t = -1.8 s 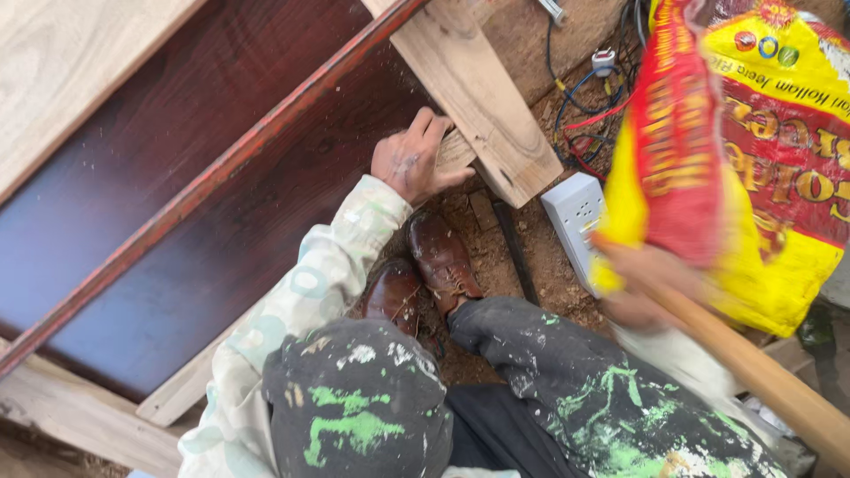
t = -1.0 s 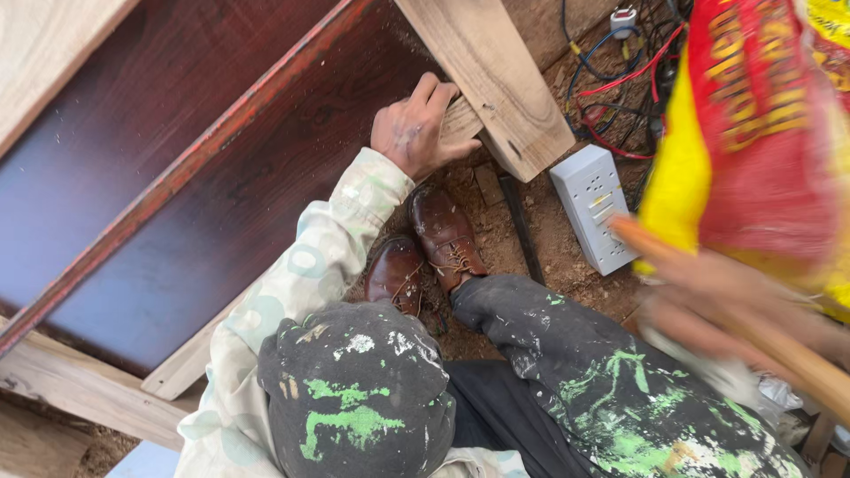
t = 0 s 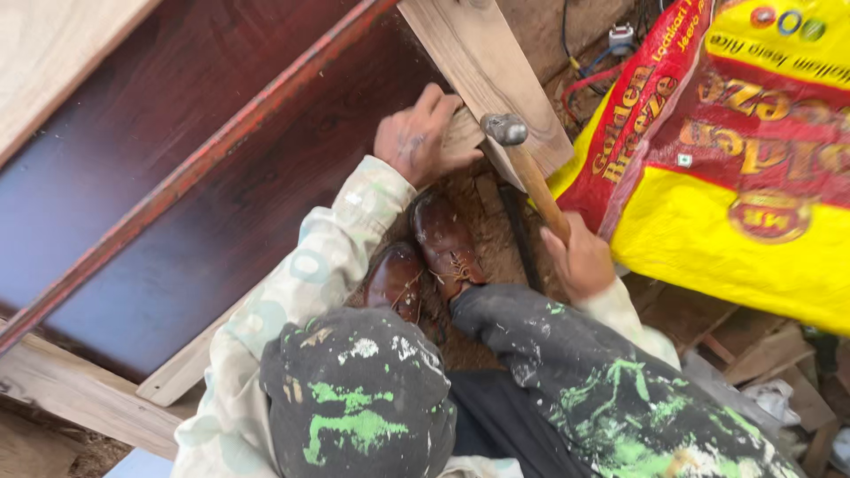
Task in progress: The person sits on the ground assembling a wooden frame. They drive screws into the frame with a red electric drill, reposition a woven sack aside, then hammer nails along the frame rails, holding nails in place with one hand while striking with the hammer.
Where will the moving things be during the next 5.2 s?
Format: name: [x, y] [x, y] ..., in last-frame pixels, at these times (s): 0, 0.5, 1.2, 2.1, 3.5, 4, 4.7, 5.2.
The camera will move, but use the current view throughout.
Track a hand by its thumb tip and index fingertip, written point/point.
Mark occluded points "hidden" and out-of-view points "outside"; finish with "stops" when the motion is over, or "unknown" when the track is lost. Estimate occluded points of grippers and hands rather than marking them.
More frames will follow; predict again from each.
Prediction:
ball-peen hammer with wooden handle: [527, 173] [803, 336] [615, 150] [730, 188] [536, 171] [831, 346] [674, 173] [573, 152]
right hand: [547, 232]/[557, 221] [767, 337]/[783, 302] [599, 234]/[602, 212] [636, 252]/[644, 230] [548, 231]/[559, 220] [787, 337]/[817, 300] [651, 246]/[660, 219] [574, 219]/[583, 210]

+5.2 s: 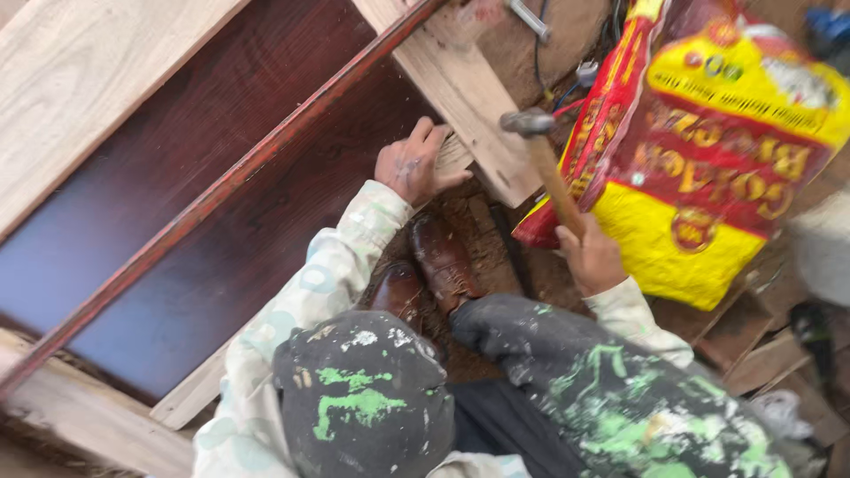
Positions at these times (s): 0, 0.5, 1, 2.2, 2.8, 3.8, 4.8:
ball-peen hammer with wooden handle: [547, 170] [775, 250] [522, 197] [661, 179] [530, 182] [525, 180] [649, 176]
left hand: [466, 175]/[447, 128] [468, 178]/[445, 133] [467, 179]/[447, 135] [462, 195]/[449, 138] stops
right hand: [554, 229]/[562, 221] [671, 258]/[680, 232] [541, 243]/[548, 236] [617, 241]/[624, 217] [544, 236]/[555, 229] [549, 236]/[559, 229] [599, 237]/[607, 225]

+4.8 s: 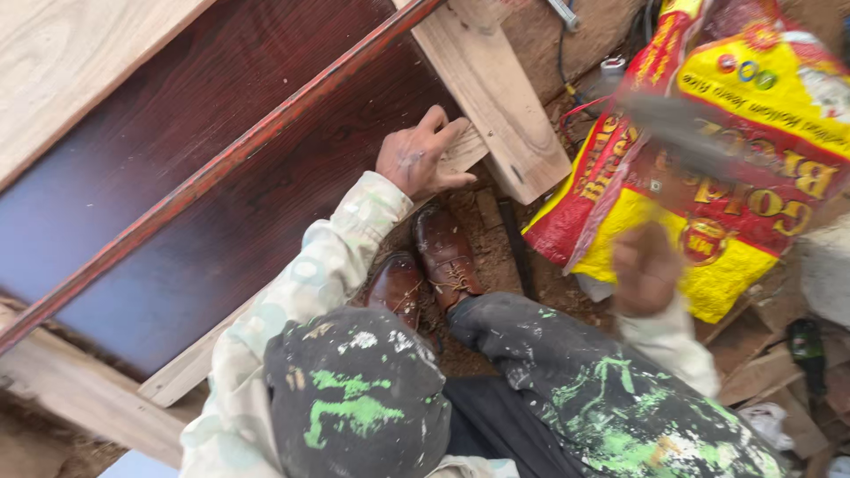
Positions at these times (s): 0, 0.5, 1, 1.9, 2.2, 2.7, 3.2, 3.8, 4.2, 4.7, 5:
ball-peen hammer with wooden handle: [667, 179] [553, 168] [551, 130] outside outside [252, 172] [308, 196] [312, 186] [230, 257] [188, 318] [147, 318]
small bunch of metal nails: hidden hidden [356, 196] [252, 337] [236, 352] [209, 376] [182, 402] [177, 366] [190, 349] [204, 341] [203, 338]
left hand: [469, 181]/[463, 125] [467, 180]/[462, 121] [342, 164]/[359, 161] [254, 338]/[249, 319] [251, 359]/[273, 349] [185, 412]/[216, 389] [159, 401]/[182, 380] [167, 350]/[161, 349] [187, 334]/[170, 335] [197, 325]/[179, 326] [197, 319]/[186, 320]
right hand: [608, 239]/[617, 227] [562, 232]/[573, 231] [551, 202]/[550, 206] [390, 89]/[410, 86] outside [317, 164]/[316, 128] [350, 177]/[347, 143] [345, 164]/[335, 137] [276, 240]/[255, 219] [232, 295]/[203, 280] [215, 311]/[186, 287]

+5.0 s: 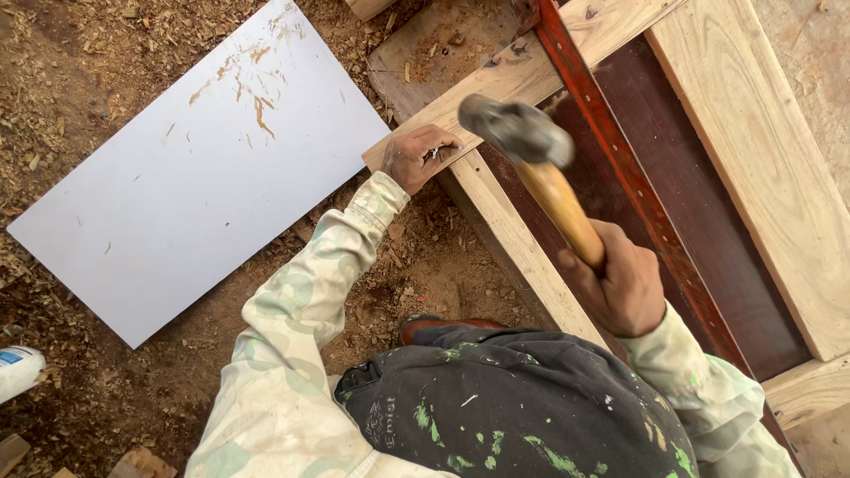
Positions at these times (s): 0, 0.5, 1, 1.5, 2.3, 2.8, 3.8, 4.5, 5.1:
ball-peen hammer with wooden handle: [549, 186] [518, 187] [542, 174] [516, 180] [525, 182] [803, 305] [787, 331] [818, 326] [523, 182]
small bunch of metal nails: [433, 153] [434, 152] [435, 149] [416, 122] stops
left hand: [454, 152]/[457, 144] [456, 151]/[452, 143] [457, 150]/[458, 144] [425, 106]/[431, 98] [427, 111]/[428, 108] [422, 104]/[422, 102] [427, 104]/[426, 107] stops
right hand: [562, 258]/[578, 231] [560, 261]/[574, 236] [572, 245]/[589, 231] [558, 232]/[572, 220] [543, 236]/[557, 224] [802, 307]/[789, 261] [658, 266]/[664, 242] [755, 329]/[732, 296] [547, 241]/[558, 231]

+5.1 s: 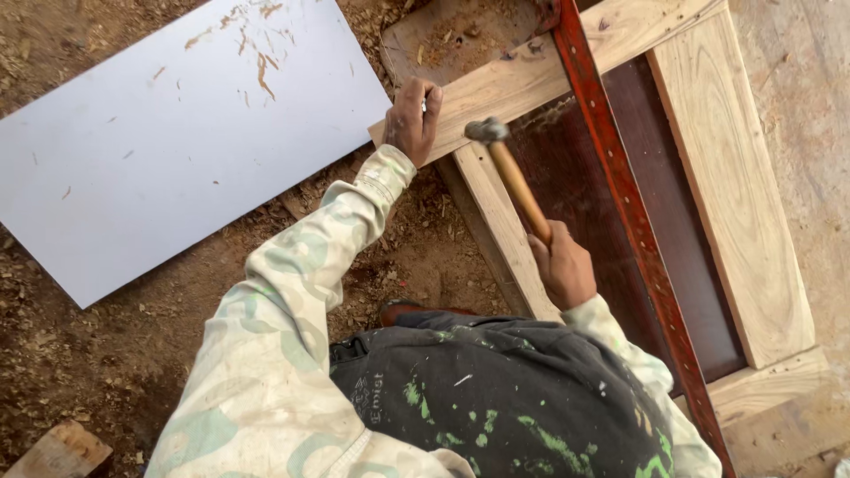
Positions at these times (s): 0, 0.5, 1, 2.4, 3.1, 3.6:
ball-peen hammer with wooden handle: [514, 179] [639, 280] [523, 178] [678, 317] [531, 176] [613, 194]
left hand: [435, 92]/[430, 101] [436, 90]/[431, 100] [435, 91]/[428, 101] [428, 98]/[420, 111] [434, 106]/[423, 116] [420, 108]/[417, 108]
right hand: [531, 239]/[542, 231] [560, 249]/[575, 230] [537, 243]/[534, 244] [598, 299]/[594, 268] [548, 233]/[558, 228] [593, 248]/[572, 251]

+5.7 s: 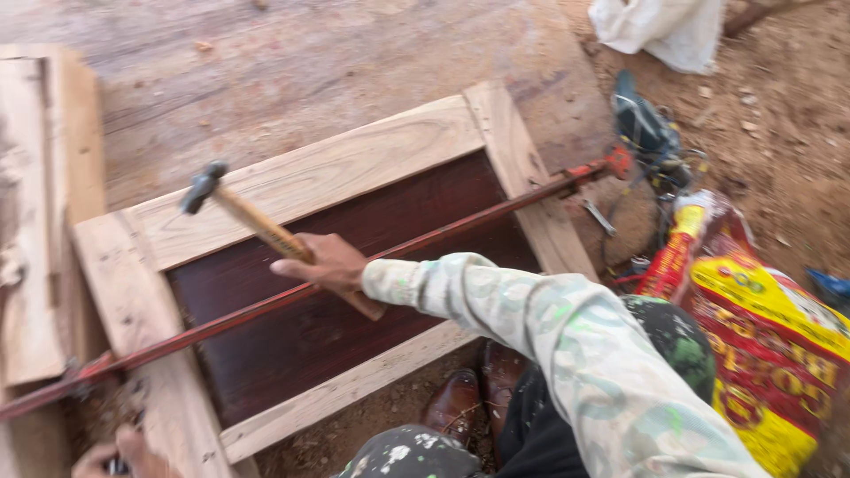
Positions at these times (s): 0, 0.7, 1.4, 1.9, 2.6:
ball-peen hammer with wooden handle: [266, 231] [291, 224] [192, 222] [180, 236] [182, 162]
small bunch of metal nails: hidden [113, 279] [141, 263] [141, 263] hidden
right hand: [277, 268]/[288, 249] [293, 253]/[312, 252] [244, 255]/[261, 245] [234, 252]/[253, 237] [222, 234]/[231, 221]

